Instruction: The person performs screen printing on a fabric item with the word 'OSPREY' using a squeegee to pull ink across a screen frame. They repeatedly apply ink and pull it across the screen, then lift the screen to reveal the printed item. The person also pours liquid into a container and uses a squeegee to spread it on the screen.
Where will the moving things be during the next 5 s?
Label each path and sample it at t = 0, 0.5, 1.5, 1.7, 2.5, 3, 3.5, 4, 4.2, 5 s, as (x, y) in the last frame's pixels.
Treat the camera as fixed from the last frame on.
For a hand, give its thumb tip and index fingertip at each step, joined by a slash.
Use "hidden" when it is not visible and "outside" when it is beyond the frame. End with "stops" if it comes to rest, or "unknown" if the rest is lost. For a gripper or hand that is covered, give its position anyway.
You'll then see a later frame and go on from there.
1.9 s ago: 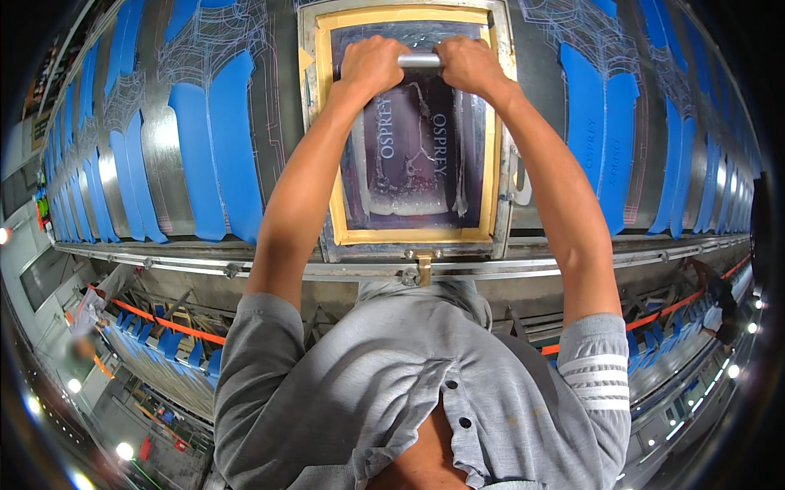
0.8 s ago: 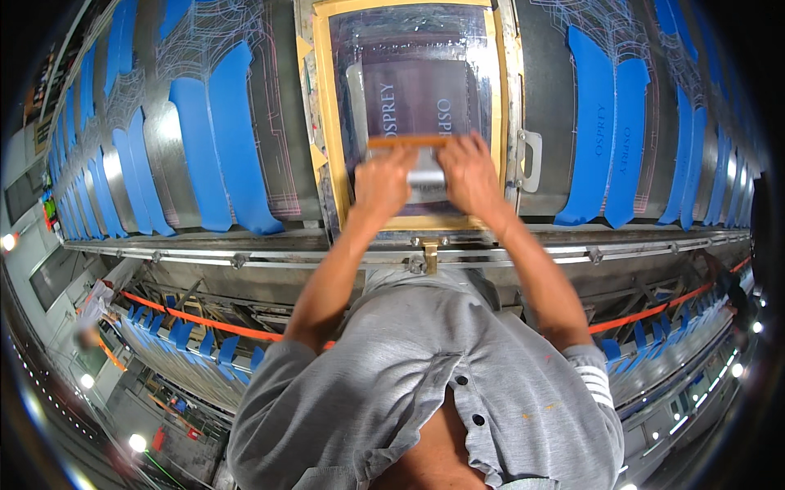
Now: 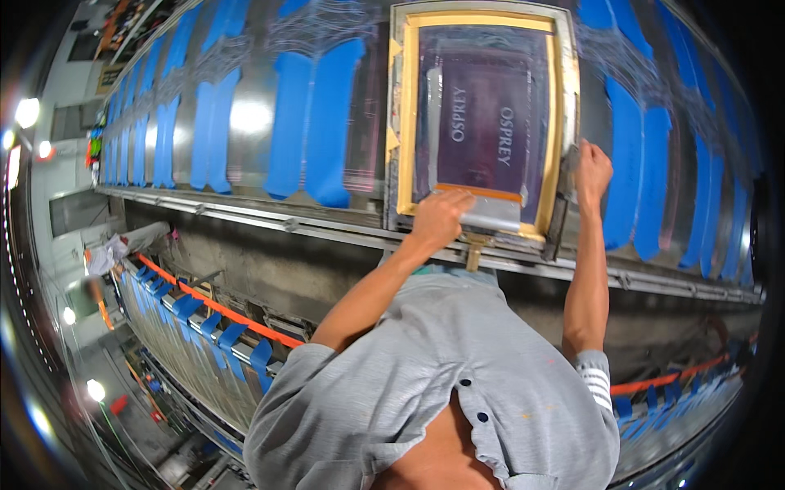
squeegee with metal handle and orange blade: (478, 208) (342, 183) (340, 78) (339, 53) (340, 82) (324, 179) (343, 83) (324, 186) (328, 184) (221, 177)
yellow-taped OSPREY printing screen frame: (480, 122) (353, 103) (325, 111) (325, 111) (325, 111) (325, 111) (325, 111) (325, 111) (341, 113) (234, 117)
left hand: (448, 213)/(464, 197) (320, 195)/(334, 179) (318, 83)/(332, 75) (324, 59)/(339, 53) (319, 86)/(334, 81) (309, 182)/(323, 170) (322, 89)/(338, 82) (309, 190)/(321, 179) (309, 189)/(324, 177) (210, 184)/(219, 174)
right hand: (579, 138)/(576, 147) (441, 118)/(443, 128) (403, 100)/(418, 93) (352, 58)/(354, 40) (360, 85)/(361, 82) (343, 188)/(339, 178) (359, 87)/(355, 82) (362, 148)/(376, 131) (420, 115)/(432, 119) (277, 119)/(284, 124)

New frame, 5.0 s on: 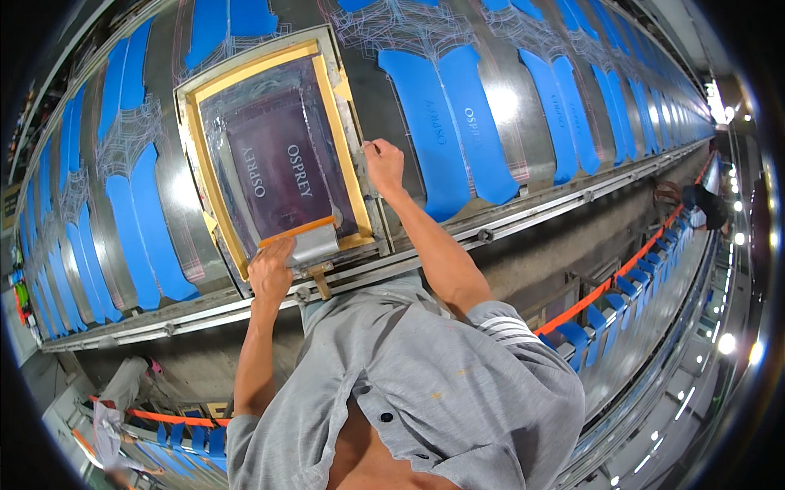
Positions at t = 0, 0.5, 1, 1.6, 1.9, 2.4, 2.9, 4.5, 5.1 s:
squeegee with metal handle and orange blade: (299, 244) (300, 258) (273, 122) (296, 230) (286, 170) (295, 226) (270, 112) (180, 290) (176, 311)
yellow-taped OSPREY printing screen frame: (277, 159) (279, 168) (271, 171) (271, 171) (271, 171) (271, 171) (271, 171) (157, 219) (148, 235)
left hand: (281, 263)/(293, 241) (285, 273)/(292, 253) (246, 132)/(258, 120) (280, 243)/(290, 226) (262, 180)/(270, 172) (278, 239)/(289, 220) (249, 127)/(262, 116) (175, 302)/(175, 290) (171, 320)/(170, 307)
right hand: (368, 142)/(371, 148) (367, 140)/(369, 142) (353, 122)/(364, 111) (317, 232)/(314, 223) (307, 166)/(304, 163) (319, 225)/(314, 219) (294, 113)/(289, 109) (234, 185)/(243, 194) (218, 192)/(230, 202)

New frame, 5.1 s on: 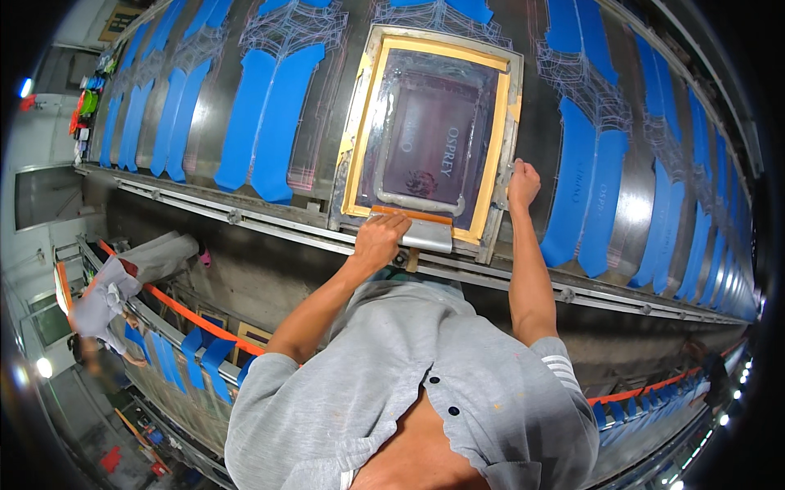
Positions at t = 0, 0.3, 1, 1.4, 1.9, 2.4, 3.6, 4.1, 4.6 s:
squeegee with metal handle and orange blade: (411, 229) (421, 165) (444, 97) (425, 206) (432, 149) (445, 116) (416, 215) (276, 186) (264, 195)
yellow-taped OSPREY printing screen frame: (429, 138) (431, 135) (431, 135) (431, 135) (431, 135) (431, 135) (425, 137) (295, 118) (283, 119)
left hand: (392, 234)/(406, 221) (402, 170)/(418, 160) (424, 97)/(434, 93) (403, 199)/(415, 192) (414, 150)/(429, 143) (419, 116)/(433, 113) (389, 218)/(406, 205) (261, 192)/(273, 178) (249, 198)/(260, 187)
right hand: (520, 157)/(518, 170) (521, 161)/(516, 172) (462, 107)/(461, 100) (446, 209)/(444, 200) (456, 163)/(452, 150) (465, 126)/(462, 123) (523, 150)/(522, 158) (380, 125)/(385, 132) (362, 122)/(366, 128)

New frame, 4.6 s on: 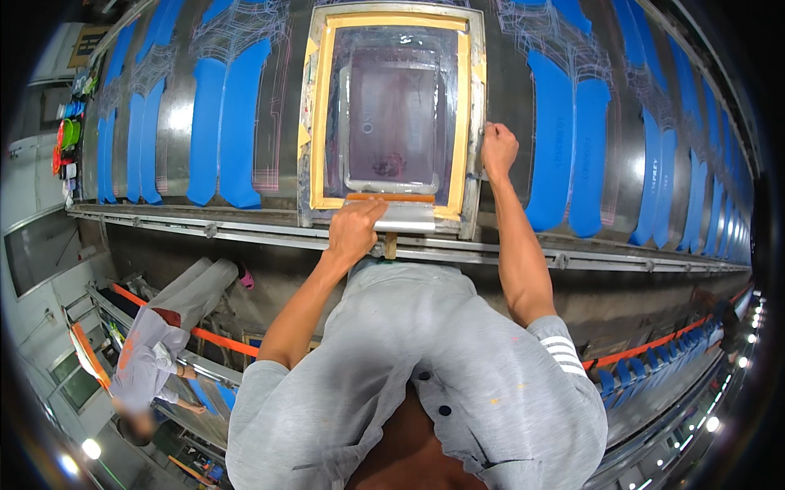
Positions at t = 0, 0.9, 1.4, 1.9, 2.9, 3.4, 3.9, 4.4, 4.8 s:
squeegee with metal handle and orange blade: (390, 213) (403, 57) (389, 175) (392, 140) (390, 190) (384, 198) (281, 182) (258, 180) (255, 196)
yellow-taped OSPREY printing screen frame: (392, 116) (387, 108) (387, 108) (387, 108) (387, 108) (385, 115) (273, 107) (265, 112) (266, 118)
left hand: (368, 219)/(383, 204) (380, 60)/(395, 54) (361, 172)/(382, 163) (367, 147)/(389, 132) (371, 198)/(385, 183) (365, 206)/(381, 191) (251, 196)/(264, 178) (241, 186)/(253, 174) (235, 206)/(247, 189)
right hand: (491, 123)/(489, 128) (422, 64)/(421, 56) (415, 175)/(411, 168) (420, 147)/(412, 138) (410, 208)/(408, 190) (487, 120)/(489, 124) (356, 102)/(360, 107) (339, 111)/(344, 121) (338, 114)/(341, 120)

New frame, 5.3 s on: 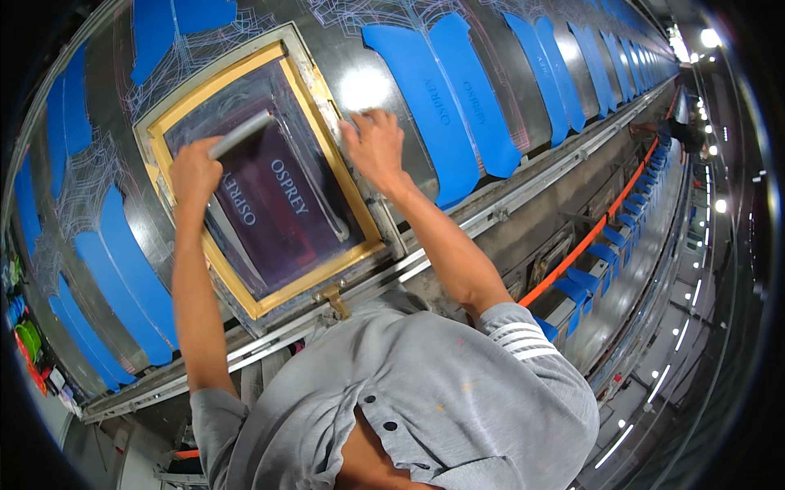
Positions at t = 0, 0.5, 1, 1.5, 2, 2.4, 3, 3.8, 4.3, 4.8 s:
squeegee with metal handle and orange blade: (231, 140) (259, 195) (241, 154) (308, 267) (239, 128) (309, 265) (308, 273) (185, 355) (158, 300) (110, 221)
yellow-taped OSPREY printing screen frame: (264, 184) (264, 184) (264, 184) (264, 184) (264, 184) (264, 184) (258, 188) (142, 280) (133, 290) (133, 290)
left hand: (206, 163)/(217, 139) (241, 211)/(252, 185) (223, 176)/(235, 159) (292, 280)/(298, 259) (220, 152)/(232, 136) (295, 288)/(299, 265) (292, 297)/(293, 274) (181, 364)/(177, 350) (153, 313)/(151, 298) (103, 235)/(109, 217)
right hand: (332, 126)/(342, 119) (281, 189)/(277, 182) (271, 149)/(269, 143) (333, 256)/(323, 253) (265, 120)/(259, 119) (330, 270)/(324, 261) (366, 122)/(369, 127) (211, 220)/(218, 222) (208, 220)/(217, 217) (119, 224)/(113, 210)

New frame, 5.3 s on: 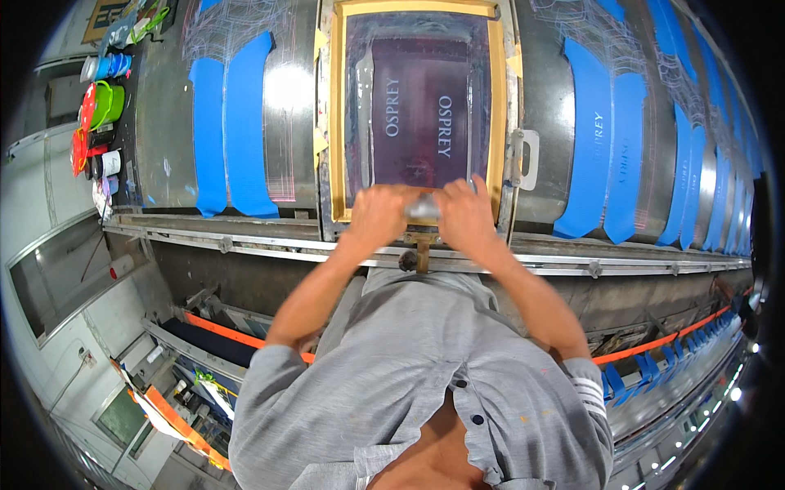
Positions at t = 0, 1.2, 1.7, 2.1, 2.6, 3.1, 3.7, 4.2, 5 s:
squeegee with metal handle and orange blade: (421, 205) (430, 51) (415, 209) (421, 206) (279, 200) (239, 211) (245, 127) (254, 87) (258, 83)
yellow-taped OSPREY printing screen frame: (418, 115) (418, 115) (418, 115) (420, 116) (271, 113) (241, 126) (235, 131) stops
left hand: (396, 202)/(415, 189) (401, 55)/(418, 50) (398, 219)/(414, 206) (397, 215)/(416, 200) (262, 209)/(274, 194) (224, 217)/(233, 203) (230, 138)/(241, 125) (235, 94)/(247, 83) (238, 91)/(252, 80)
right hand: (447, 208)/(441, 195) (452, 60)/(447, 55) (439, 219)/(450, 189) (533, 122)/(530, 124) (382, 105)/(386, 105) (339, 113)/(345, 119) (348, 114)/(357, 114) (269, 88)/(268, 81) (276, 83)/(272, 79)

